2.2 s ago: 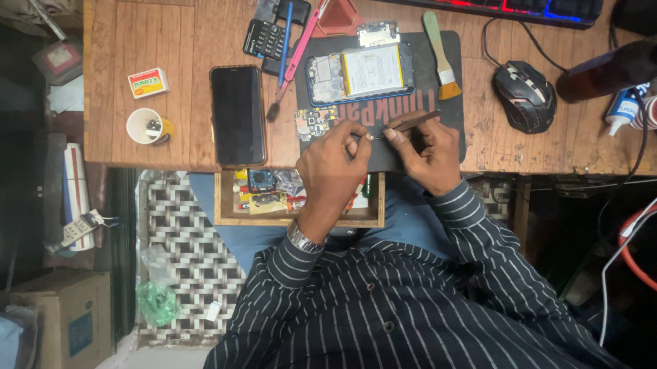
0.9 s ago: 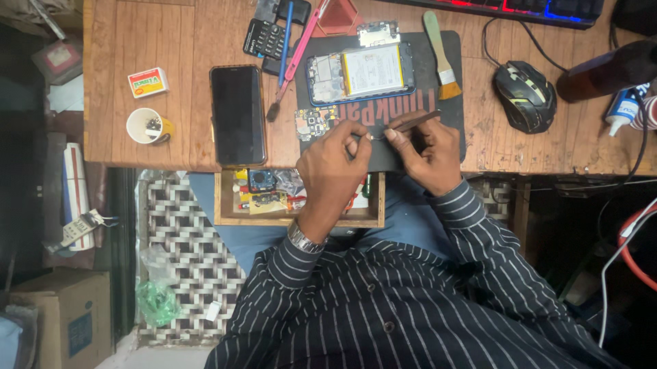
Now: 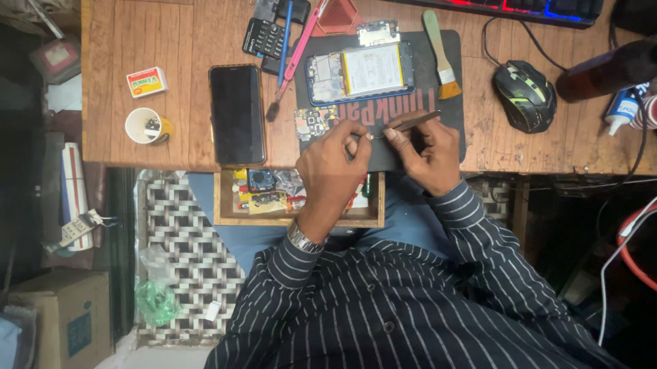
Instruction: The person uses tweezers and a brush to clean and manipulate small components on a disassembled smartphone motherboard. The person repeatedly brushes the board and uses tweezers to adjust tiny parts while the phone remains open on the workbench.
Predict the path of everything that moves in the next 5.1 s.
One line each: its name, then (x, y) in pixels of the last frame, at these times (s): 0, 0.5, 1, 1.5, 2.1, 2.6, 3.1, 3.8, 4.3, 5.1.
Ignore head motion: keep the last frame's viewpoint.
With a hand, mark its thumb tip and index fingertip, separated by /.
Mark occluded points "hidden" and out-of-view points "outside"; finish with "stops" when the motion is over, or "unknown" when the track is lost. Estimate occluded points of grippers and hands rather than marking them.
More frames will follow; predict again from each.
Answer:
metal tweezers: (409, 123) (409, 123) (409, 124) (409, 124) (409, 123) (409, 124) (409, 123) (408, 122) (407, 123) (491, 72)
right hand: (390, 132)/(394, 126) (390, 131)/(394, 125) (391, 131)/(394, 124) (390, 131)/(395, 124) (390, 132)/(394, 126) (390, 132)/(393, 126) (390, 130)/(394, 124) (390, 130)/(394, 123) (389, 131)/(393, 124) (469, 101)/(479, 70)

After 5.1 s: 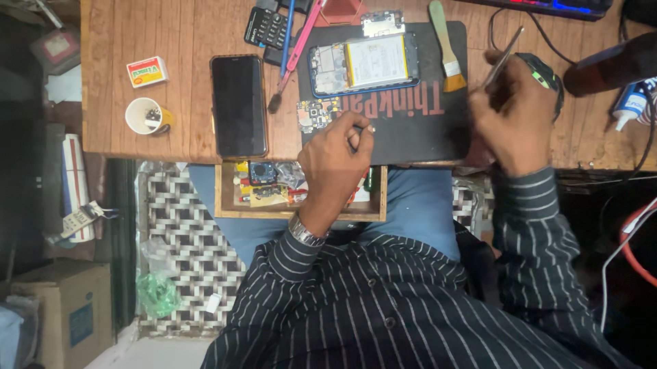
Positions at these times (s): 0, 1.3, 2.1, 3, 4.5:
metal tweezers: (499, 64) (473, 78) stops
green-handled brush: (446, 47) (433, 107) (421, 111) (442, 110) (421, 130)
tiny phone component: (372, 129) (371, 128) (372, 129) (372, 129) (336, 128)
left hand: (367, 129)/(363, 126) (370, 129)/(366, 124) (368, 130)/(359, 124) (367, 131)/(358, 126) (326, 121)/(324, 113)
right hand: (476, 94)/(487, 62) (400, 125)/(411, 112) (385, 121)/(388, 116) (407, 116)/(407, 99) (409, 135)/(400, 132)

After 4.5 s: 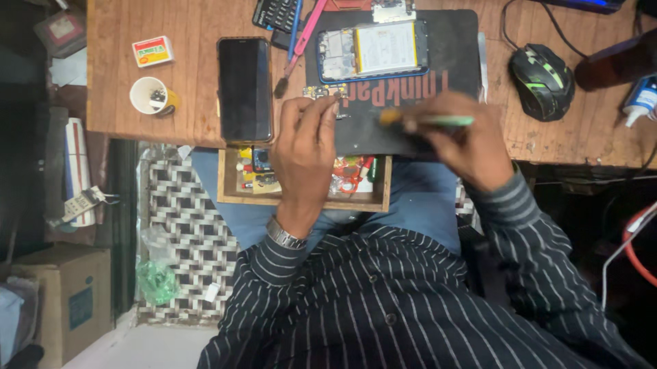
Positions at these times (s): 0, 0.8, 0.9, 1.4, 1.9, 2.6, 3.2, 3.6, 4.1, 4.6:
green-handled brush: (428, 120) (411, 163) (426, 130) (430, 122) (440, 132) (457, 116) (418, 108) (409, 108) (405, 105) (402, 98)
tiny phone component: (342, 116) hidden hidden hidden (371, 116) (378, 119) (376, 117) hidden hidden hidden
left hand: (332, 108)/(330, 99) (357, 118)/(353, 108) (358, 119)/(355, 109) (366, 123)/(364, 113) (370, 124)/(365, 115) (380, 128)/(372, 124) (373, 118)/(367, 113) stops
right hand: (415, 125)/(406, 121) (408, 161)/(394, 155) (416, 140)/(407, 130) (426, 130)/(414, 114) (427, 137)/(420, 128) (433, 128)/(434, 113) (400, 110)/(401, 104) (393, 113)/(396, 109) (390, 112)/(393, 104) (390, 110)/(391, 104)

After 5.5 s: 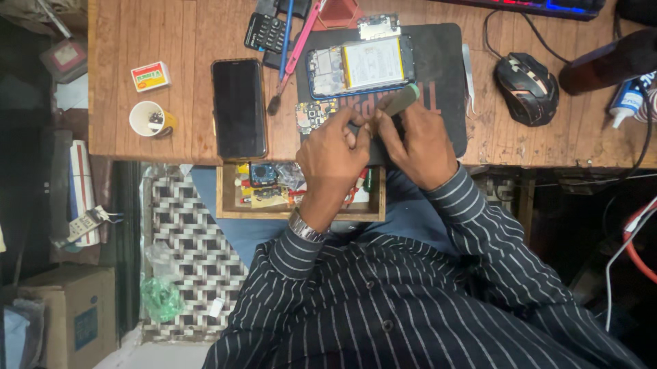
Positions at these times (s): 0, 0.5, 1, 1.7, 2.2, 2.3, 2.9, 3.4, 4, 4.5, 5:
green-handled brush: (395, 104) (399, 102) (424, 94) (403, 116) (399, 117) (397, 121) (393, 126) (392, 129) (469, 70) (434, 69) (437, 65)
right hand: (382, 117)/(383, 110) (385, 115)/(386, 108) (404, 101)/(404, 96) (383, 128)/(386, 112) (381, 130)/(385, 115) (378, 131)/(384, 117) (377, 134)/(381, 121) (376, 135)/(378, 121) (443, 89)/(465, 70) (435, 84)/(453, 74) (465, 94)/(482, 94)

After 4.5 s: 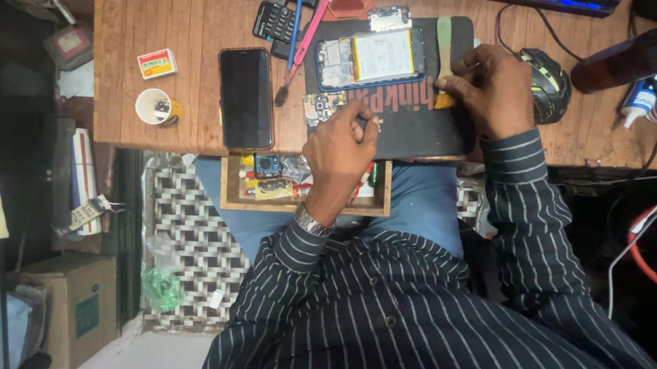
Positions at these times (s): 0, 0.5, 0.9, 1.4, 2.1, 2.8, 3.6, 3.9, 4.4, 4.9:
metal tweezers: (477, 44) (479, 73) (547, 40) (489, 79) (439, 129) (425, 135) (416, 135) stops
right hand: (444, 80)/(463, 70) (474, 91)/(491, 91) (553, 99)/(563, 93) (478, 106)/(480, 87) (426, 133)/(432, 115) (423, 137)/(423, 125) (415, 135)/(414, 125) stops

